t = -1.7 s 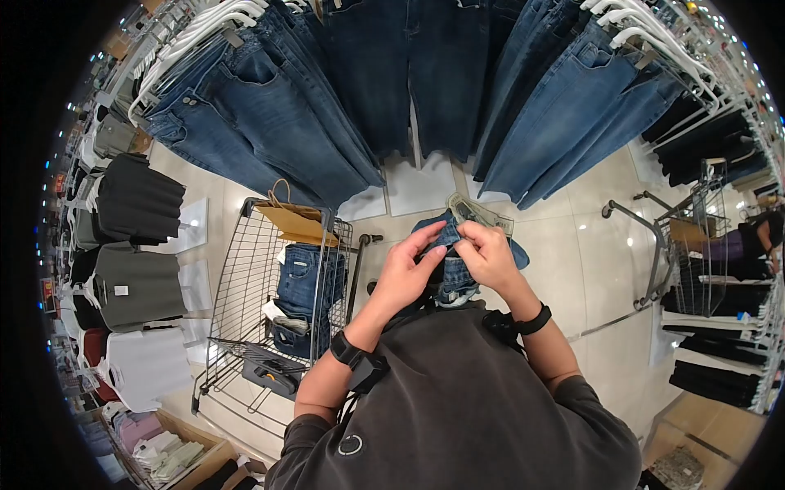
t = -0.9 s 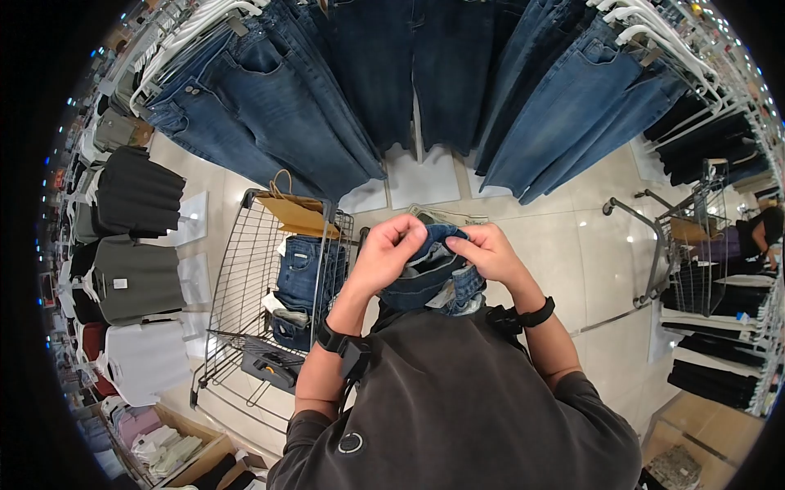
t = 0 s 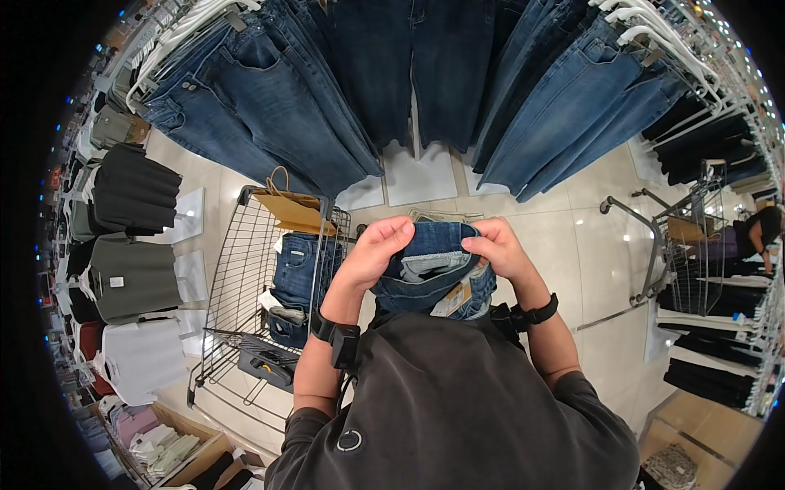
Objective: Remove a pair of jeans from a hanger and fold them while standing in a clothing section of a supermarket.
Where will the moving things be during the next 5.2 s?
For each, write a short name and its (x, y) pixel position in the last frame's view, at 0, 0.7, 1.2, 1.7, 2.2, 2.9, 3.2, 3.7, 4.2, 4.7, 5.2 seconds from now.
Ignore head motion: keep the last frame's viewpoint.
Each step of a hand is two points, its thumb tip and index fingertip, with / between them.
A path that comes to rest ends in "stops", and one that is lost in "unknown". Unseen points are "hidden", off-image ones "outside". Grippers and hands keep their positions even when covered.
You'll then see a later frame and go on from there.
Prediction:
blue jeans with cream inner waistband: (434, 272) (449, 261) (448, 240) (431, 232) (420, 228) (468, 250) (527, 226) (487, 247) (448, 248) (457, 217) (458, 218)
left hand: (411, 223)/(415, 243) (396, 280)/(391, 270) (375, 233)/(388, 235) (343, 221)/(362, 205) (333, 219)/(357, 198) (377, 269)/(369, 250) (471, 264)/(469, 229) (428, 273)/(459, 259) (356, 255)/(362, 233) (314, 212)/(304, 195) (316, 206)/(305, 192)
right hand: (462, 241)/(456, 250) (502, 217)/(494, 227) (515, 208)/(510, 218) (515, 214)/(508, 220) (500, 214)/(494, 215) (553, 175)/(539, 183) (463, 211)/(462, 216) (536, 188)/(529, 176) (494, 213)/(492, 196) (557, 196)/(570, 183) (575, 194)/(586, 183)

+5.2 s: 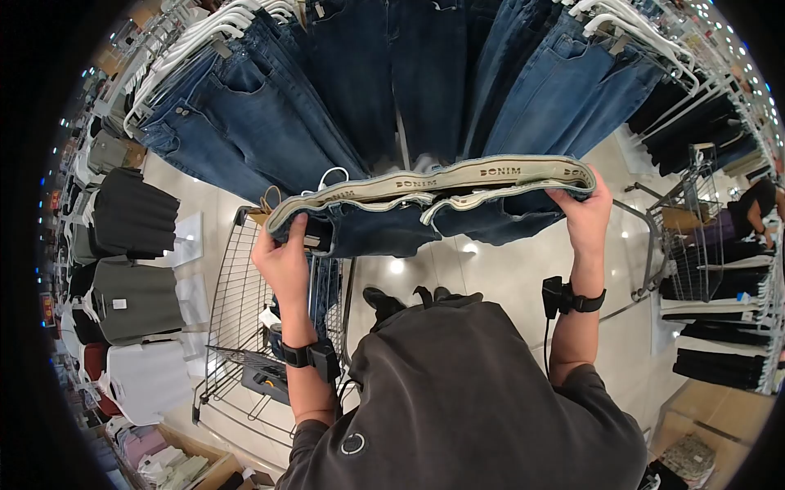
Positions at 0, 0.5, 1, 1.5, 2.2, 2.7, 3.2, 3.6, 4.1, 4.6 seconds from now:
blue jeans with cream inner waistband: (432, 218) (422, 215) (428, 224) (439, 226) (442, 244) (452, 240) (423, 216) (409, 209) (407, 196) (407, 188)
left hand: (301, 216)/(291, 204) (306, 185)/(302, 172) (316, 201)/(310, 186) (320, 238)/(309, 226) (250, 254)/(236, 251) (268, 254)/(248, 244) (283, 191)/(279, 182) (285, 168)/(285, 163) (279, 155)/(279, 151) (282, 159)/(274, 146)
right hand: (547, 185)/(557, 173) (547, 173)/(551, 158) (549, 181)/(554, 164) (557, 199)/(563, 190) (650, 225)/(637, 217) (629, 209)/(623, 203) (571, 184)/(567, 158) (534, 153)/(527, 139) (538, 128)/(532, 113) (575, 145)/(578, 126)

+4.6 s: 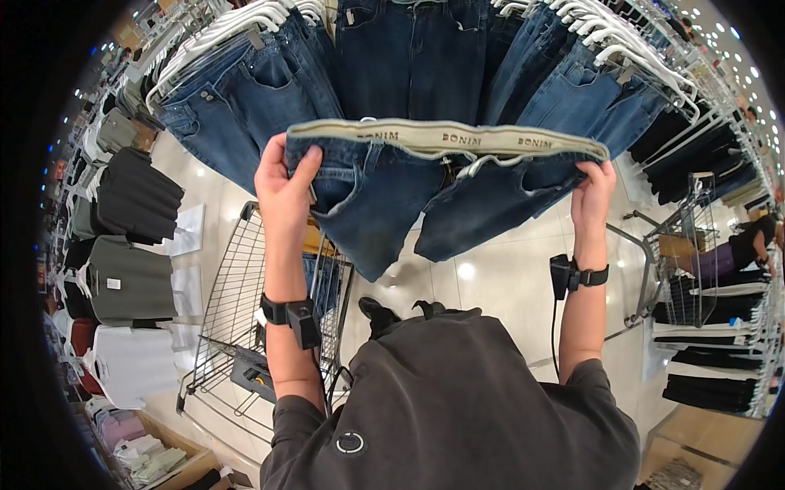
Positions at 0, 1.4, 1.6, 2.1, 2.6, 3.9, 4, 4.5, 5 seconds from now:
blue jeans with cream inner waistband: (429, 190) (443, 238) (445, 236) (443, 249) (413, 229) (435, 262) (445, 259) (389, 266) (380, 263)
left hand: (316, 149)/(310, 136) (425, 177)/(416, 153) (431, 179)/(408, 151) (421, 188)/(395, 171) (363, 192)/(336, 181) (432, 262)/(432, 246) (434, 263)/(435, 246) (381, 260)/(383, 235) (334, 278)/(338, 241)
right hand: (581, 164)/(585, 147) (455, 148)/(435, 132) (448, 154)/(415, 111) (418, 158)/(401, 106) (479, 291)/(474, 234) (447, 268)/(451, 247) (459, 265)/(468, 240) (428, 274)/(426, 277) (404, 254)/(392, 263)

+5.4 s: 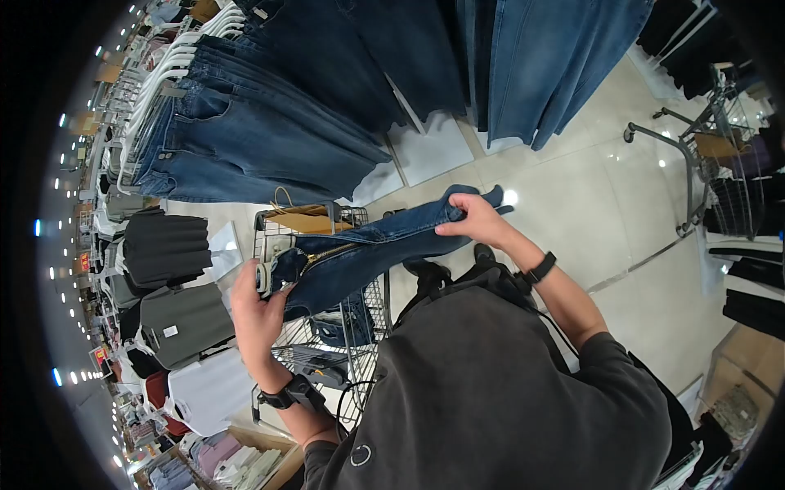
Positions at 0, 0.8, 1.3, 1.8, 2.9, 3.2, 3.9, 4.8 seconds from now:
blue jeans with cream inner waistband: (365, 251) (392, 258) (394, 278) (394, 304) (395, 285) (388, 288) (338, 271) (380, 292)
left hand: (281, 286)/(262, 260) (315, 320)/(307, 291) (305, 350)/(290, 321) (330, 410)/(319, 378) (317, 383)/(291, 348) (305, 373)/(284, 341) (198, 344)/(163, 308) (213, 416)/(171, 364)
right hand: (441, 228)/(445, 219) (493, 279)/(501, 272) (491, 279)/(501, 275) (489, 297)/(466, 281) (490, 269)/(481, 264) (481, 275)/(474, 263) (457, 227)/(452, 215) (482, 264)/(478, 253)

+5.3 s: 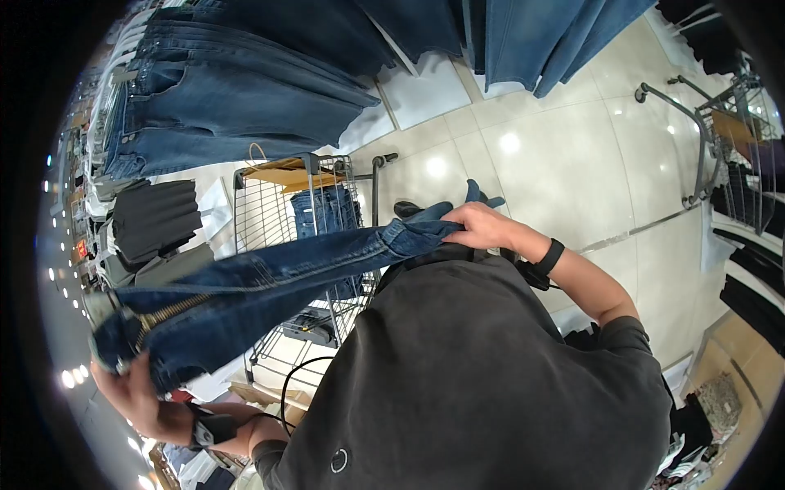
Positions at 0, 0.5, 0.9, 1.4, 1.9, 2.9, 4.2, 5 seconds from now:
blue jeans with cream inner waistband: (280, 279) (246, 224) (265, 225) (356, 209) (402, 172) (418, 173) (469, 234) (442, 214)
left hand: (134, 348)/(111, 324) (85, 252)/(79, 236) (121, 160)/(119, 143) (327, 189)/(340, 194) (335, 170)/(356, 161) (350, 189)/(371, 176) (437, 280)/(448, 274) (430, 261)/(442, 248)
right hand: (447, 243)/(443, 229) (428, 239)/(434, 221) (436, 314)/(435, 291) (423, 149)/(400, 143) (524, 143)/(475, 117) (526, 118)/(503, 113) (569, 250)/(558, 251) (561, 213)/(549, 207)

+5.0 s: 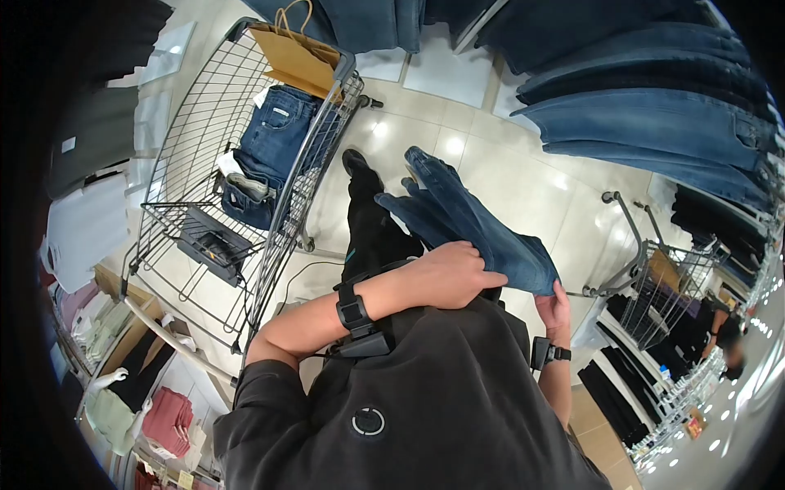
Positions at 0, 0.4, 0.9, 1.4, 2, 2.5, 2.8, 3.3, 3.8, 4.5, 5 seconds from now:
blue jeans with cream inner waistband: (472, 227) (471, 222) (494, 256) (490, 275) (556, 294) (760, 298) (776, 290) (739, 303) (753, 296) (707, 280) (751, 333)
left hand: (481, 286)/(500, 280) (475, 296)/(494, 287) (467, 320)/(486, 308) (453, 343)/(475, 331) (477, 317)/(507, 290) unknown
right hand: (556, 281)/(545, 268) (550, 273)/(541, 261) (558, 280)/(549, 260) (542, 312)/(539, 295) (610, 300)/(623, 264) unknown

